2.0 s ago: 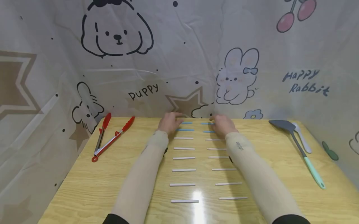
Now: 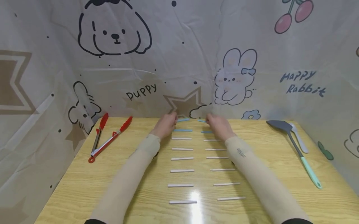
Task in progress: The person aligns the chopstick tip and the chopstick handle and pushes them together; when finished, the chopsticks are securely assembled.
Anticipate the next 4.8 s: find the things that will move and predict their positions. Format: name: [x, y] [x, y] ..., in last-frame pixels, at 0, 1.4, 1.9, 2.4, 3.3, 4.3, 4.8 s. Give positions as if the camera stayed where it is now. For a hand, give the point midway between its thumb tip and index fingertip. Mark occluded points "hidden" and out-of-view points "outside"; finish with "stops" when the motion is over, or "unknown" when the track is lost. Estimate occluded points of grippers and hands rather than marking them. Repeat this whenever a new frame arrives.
blue chopstick handle: [181, 121] [185, 133] [185, 134] [184, 136] [185, 134] [188, 134] [172, 131]
blue chopstick tip: [204, 121] [202, 130] [201, 132] [201, 134] [200, 133] [195, 132] [182, 122]
left hand: [176, 122] [181, 134] [181, 136] [182, 137] [182, 136] [187, 135] [171, 133]
right hand: [206, 121] [205, 130] [205, 132] [205, 135] [204, 134] [199, 133] [198, 125]

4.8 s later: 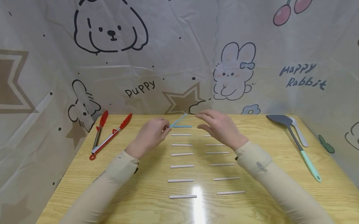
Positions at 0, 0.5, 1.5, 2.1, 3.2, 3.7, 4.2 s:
blue chopstick handle: [171, 128] [142, 145] [127, 150] [127, 152] hidden [128, 148] [128, 148]
blue chopstick tip: [180, 119] [155, 122] [135, 133] [134, 134] hidden [135, 134] [135, 134]
blue chopstick tip: hidden hidden [205, 128] [206, 128] [205, 123] [198, 125] [195, 128]
left hand: [170, 130] [150, 132] [134, 140] [133, 140] [162, 130] [179, 126] [184, 126]
right hand: [196, 122] [199, 122] [206, 125] [207, 128] [207, 123] [201, 125] [199, 128]

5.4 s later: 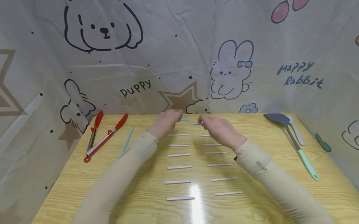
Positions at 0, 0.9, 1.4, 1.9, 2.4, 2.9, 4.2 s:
blue chopstick handle: [182, 120] [179, 128] [180, 130] [181, 130] [181, 132] stops
blue chopstick tip: [197, 124] [197, 126] [195, 129] [195, 130] [195, 131] [195, 132] [192, 132]
left hand: [178, 120] [176, 129] [177, 130] [178, 131] [179, 132] [179, 133] [175, 133]
right hand: [201, 124] [199, 127] [196, 130] [196, 131] [197, 132] [198, 133] [196, 131]

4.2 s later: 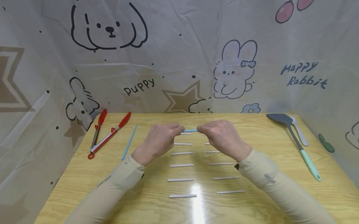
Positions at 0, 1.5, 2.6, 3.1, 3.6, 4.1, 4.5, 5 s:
blue chopstick handle: [186, 131] [154, 145] [134, 155] [134, 156] [134, 157] [136, 157] [141, 155] [141, 155]
blue chopstick tip: [195, 131] [163, 120] [142, 133] stops
white chopstick tip: [207, 135] [207, 135] [207, 135] [209, 135] [210, 135] [209, 132] [207, 128] [203, 125]
left hand: [178, 131] [157, 130] [140, 138] [139, 139] [139, 139] [139, 138] [146, 131] [172, 127]
right hand: [199, 129] [199, 127] [209, 133] [210, 135] [211, 134] [210, 130] [207, 127] [203, 124]

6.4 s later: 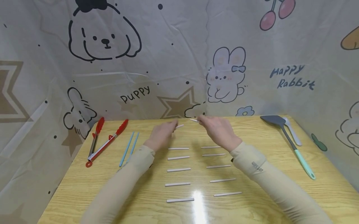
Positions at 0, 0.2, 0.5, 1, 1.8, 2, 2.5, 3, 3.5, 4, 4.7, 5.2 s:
white chopstick handle: [178, 127] [178, 125] [180, 124] [182, 123] [184, 123] [185, 124] [186, 125] [186, 124] [185, 127] [185, 131] [167, 133] [145, 150]
white chopstick tip: [196, 121] [196, 120] [195, 121] [194, 121] [193, 122] [194, 124] [193, 124] [193, 124] [192, 126] [188, 130] [177, 124] [153, 127]
left hand: [175, 128] [176, 125] [179, 125] [181, 124] [181, 124] [181, 124] [180, 125] [179, 125] [180, 128] [183, 133] [168, 134] [151, 136]
right hand: [198, 122] [197, 121] [196, 121] [195, 122] [197, 123] [198, 124] [198, 125] [198, 123] [198, 125] [193, 130] [197, 128] [204, 137]

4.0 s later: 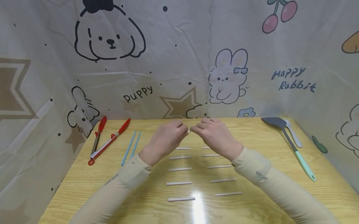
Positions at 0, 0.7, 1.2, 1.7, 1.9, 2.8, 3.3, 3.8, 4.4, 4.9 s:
white chopstick handle: [187, 131] [169, 132] [147, 149] [142, 153] [141, 154] [140, 155] hidden hidden [141, 152] [141, 152]
white chopstick tip: [191, 130] [179, 123] [156, 127] [149, 133] [147, 135] stops
white chopstick tip: [206, 147] [206, 147] [206, 147] [206, 147] [206, 147] [210, 146] [210, 145] [209, 146] [208, 141] [207, 138]
left hand: [185, 133] [170, 133] [153, 135] [146, 139] [145, 140] [143, 141] [155, 136] [170, 140] [180, 146] [176, 142]
right hand: [195, 130] [200, 128] [206, 138] [208, 142] [208, 143] [208, 146] [210, 147] [211, 147] [209, 142] [209, 140]

